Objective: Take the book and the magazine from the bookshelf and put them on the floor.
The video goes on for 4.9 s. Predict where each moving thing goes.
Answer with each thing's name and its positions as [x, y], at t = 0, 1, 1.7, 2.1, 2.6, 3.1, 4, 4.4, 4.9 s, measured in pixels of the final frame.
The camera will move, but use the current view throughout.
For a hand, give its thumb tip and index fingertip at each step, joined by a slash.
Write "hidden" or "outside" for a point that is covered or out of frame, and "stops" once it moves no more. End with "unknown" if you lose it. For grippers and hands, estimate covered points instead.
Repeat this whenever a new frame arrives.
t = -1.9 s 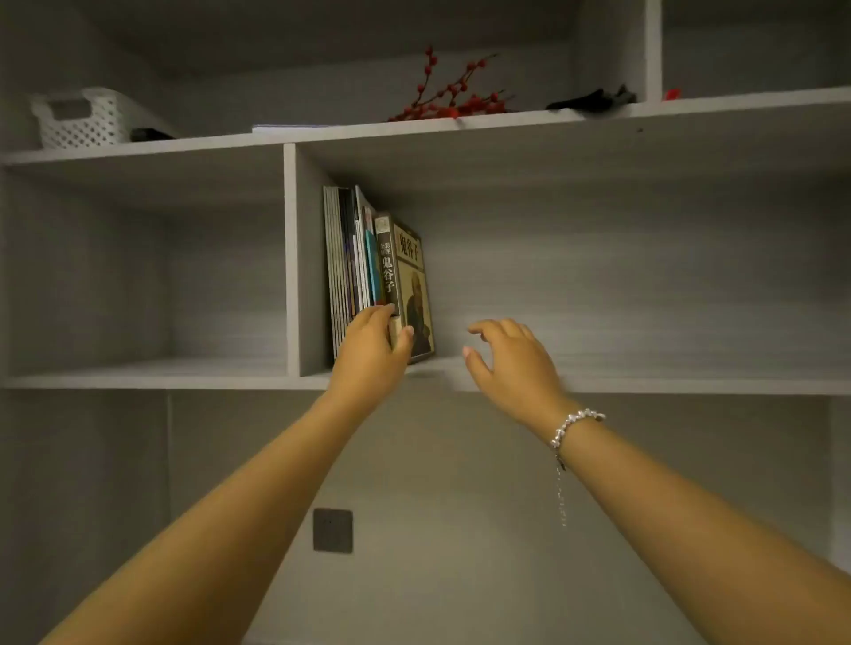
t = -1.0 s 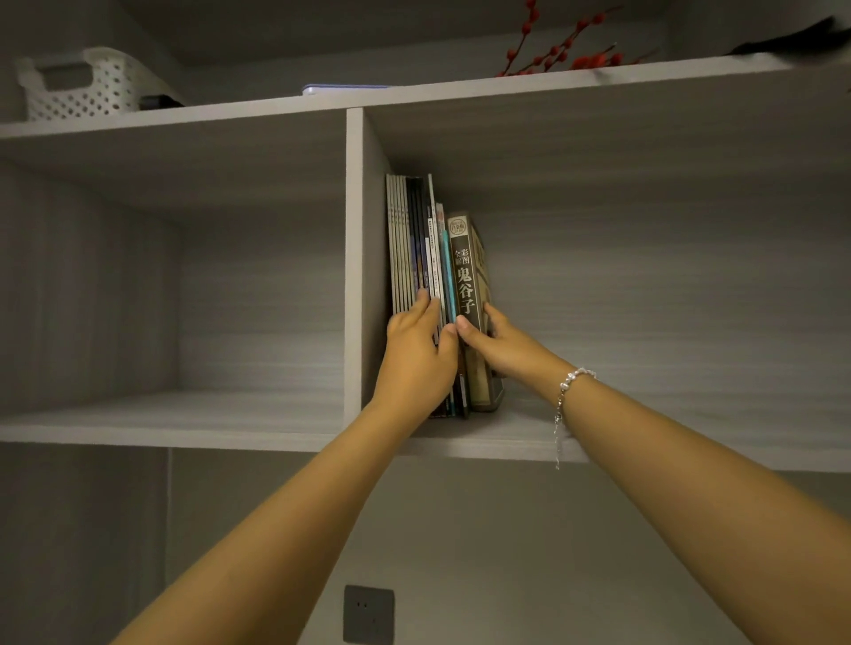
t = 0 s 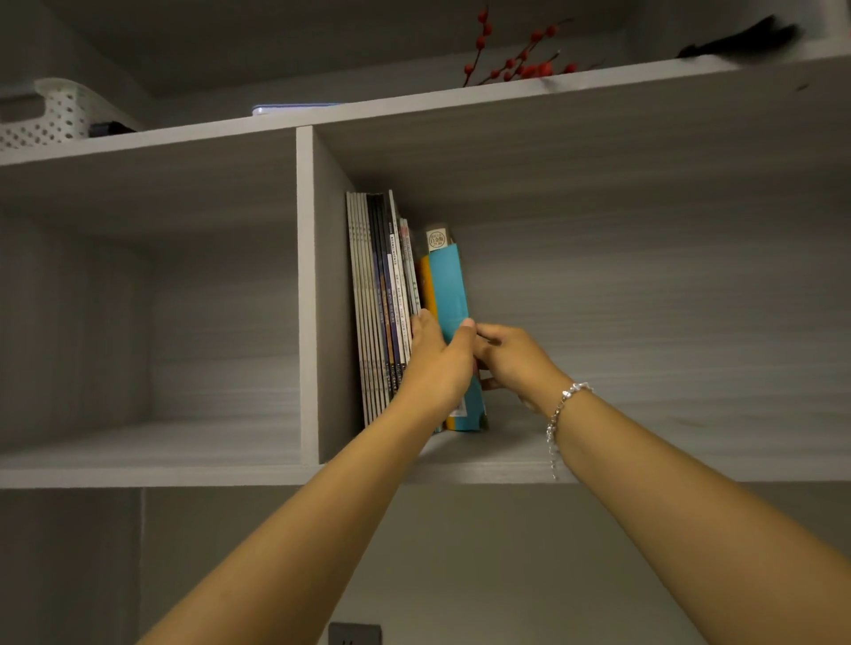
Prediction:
stack of books with a yellow portrait cover on top: [453, 332] [454, 330] [470, 328] [469, 324] [452, 320] [420, 326] hidden hidden hidden
left hand: [476, 310]/[442, 301] [480, 298]/[435, 295] [474, 318]/[438, 289] [434, 304]/[392, 271] [427, 303]/[381, 275] [326, 325]/[301, 279] unknown
right hand: [461, 330]/[454, 328] [489, 330]/[466, 335] [506, 321]/[484, 336] [497, 288]/[505, 318] [479, 318]/[489, 309] [489, 311]/[516, 278] unknown

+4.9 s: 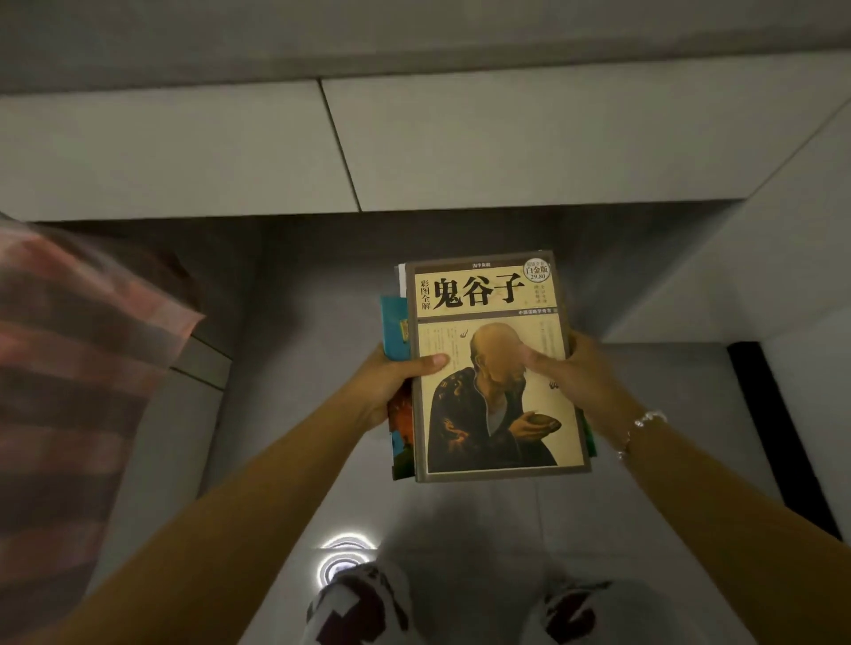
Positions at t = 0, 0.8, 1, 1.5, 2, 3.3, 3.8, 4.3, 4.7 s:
stack of books with a yellow portrait cover on top: [492, 366] [476, 434] [477, 438] [475, 441] [472, 436] hidden hidden hidden hidden
left hand: [442, 362]/[437, 344] [454, 427]/[446, 419] [454, 432]/[445, 424] [454, 433]/[433, 426] [450, 390]/[431, 382] unknown
right hand: [517, 351]/[523, 336] [491, 427]/[495, 425] [491, 432]/[496, 430] [493, 435]/[500, 437] [494, 396]/[502, 392] unknown

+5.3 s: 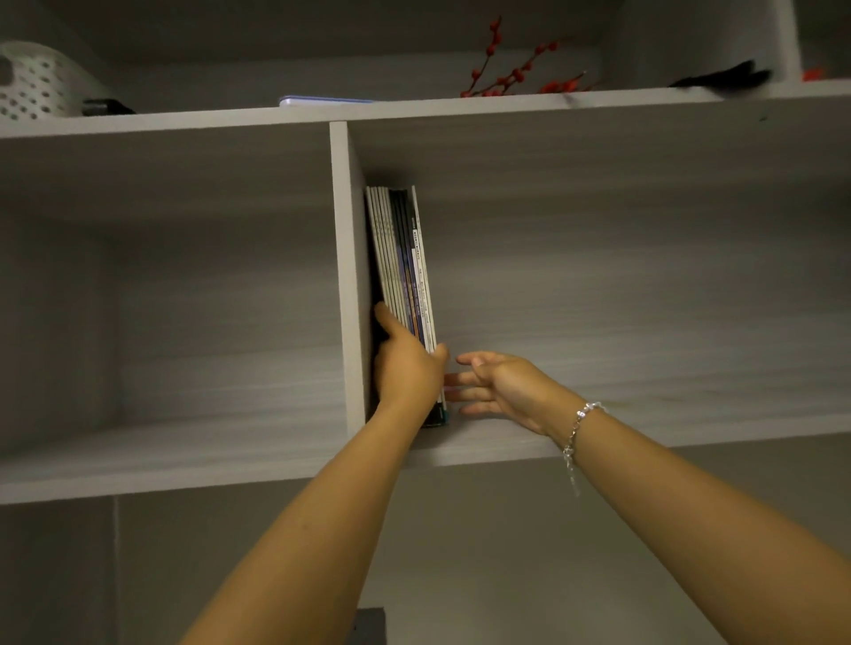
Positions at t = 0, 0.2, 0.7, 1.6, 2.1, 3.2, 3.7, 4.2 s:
stack of magazines with a white and pink cover on top: [406, 301] [406, 301] [403, 287] [233, 329] hidden hidden hidden hidden
left hand: [437, 341]/[373, 302] [437, 339]/[373, 301] [441, 331]/[360, 277] [173, 496]/[67, 307] unknown
right hand: [472, 362]/[455, 356] [473, 353]/[457, 340] [443, 335]/[437, 327] [362, 326]/[338, 321] unknown

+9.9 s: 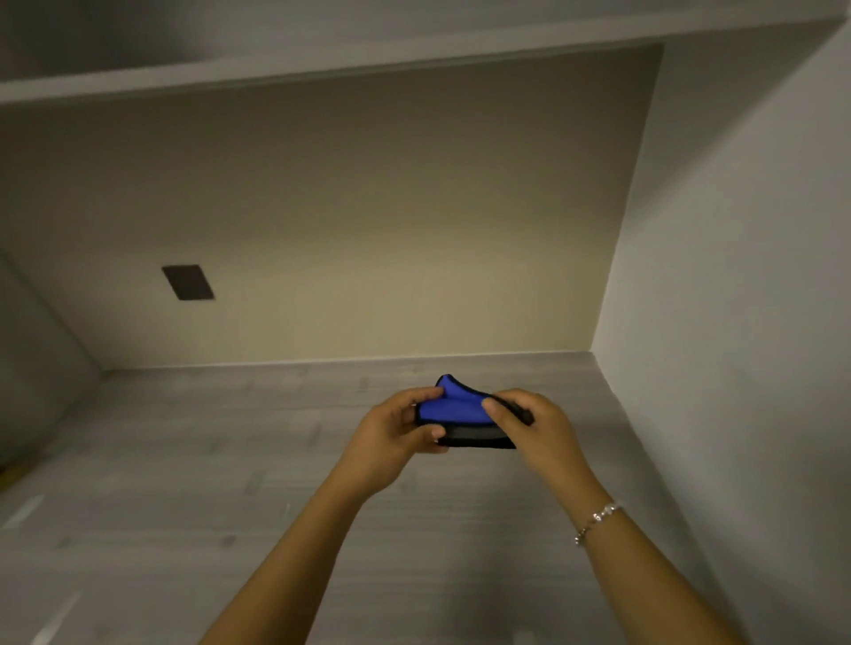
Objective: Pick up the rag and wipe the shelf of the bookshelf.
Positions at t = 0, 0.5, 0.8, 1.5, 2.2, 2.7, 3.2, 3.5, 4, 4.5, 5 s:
gray and blue rag: [468, 415] [386, 424] [356, 396] [387, 382] [390, 502] [399, 502] [401, 498] [394, 442] [372, 310] [336, 170] outside
left hand: [444, 429]/[448, 393] [367, 371]/[378, 361] [341, 339]/[358, 337] [370, 337]/[367, 336] [378, 492]/[369, 496] [386, 461]/[377, 466] [392, 467]/[384, 470] [382, 412]/[380, 416] [343, 270]/[357, 275] [279, 108]/[276, 95] outside
right hand: [484, 402]/[483, 404] [408, 351]/[396, 368] [377, 329]/[363, 344] [401, 341]/[400, 336] [405, 496]/[411, 503] [415, 483]/[429, 482] [414, 477]/[425, 482] [403, 418]/[404, 426] [372, 266]/[369, 277] [318, 94]/[319, 127] outside

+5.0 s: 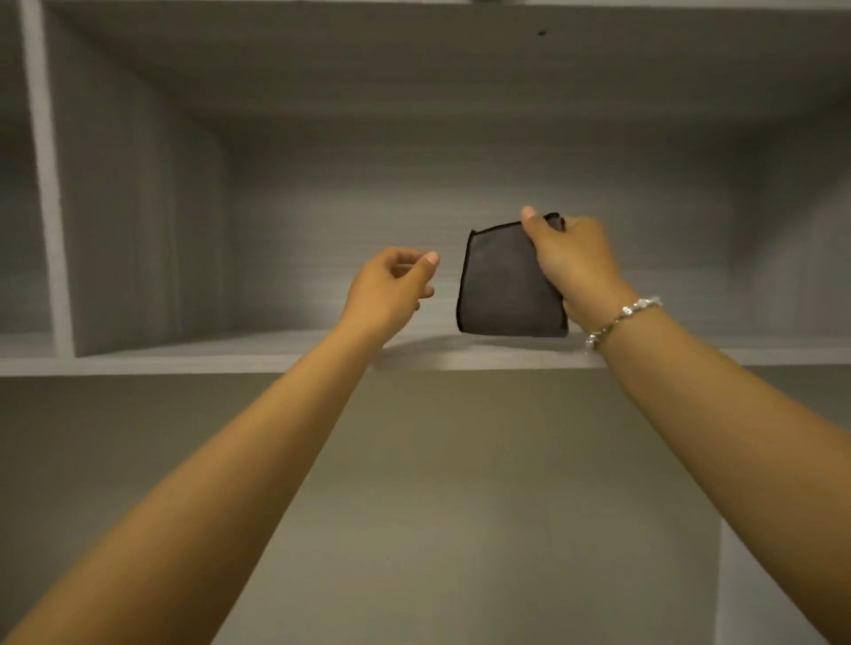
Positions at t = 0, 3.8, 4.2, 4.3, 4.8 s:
gray and blue rag: [512, 279] hidden hidden hidden [414, 345]
left hand: [435, 251]/[429, 258] [204, 329]/[231, 337] [277, 338]/[300, 328] [322, 340]/[342, 334] [344, 327]/[353, 303]

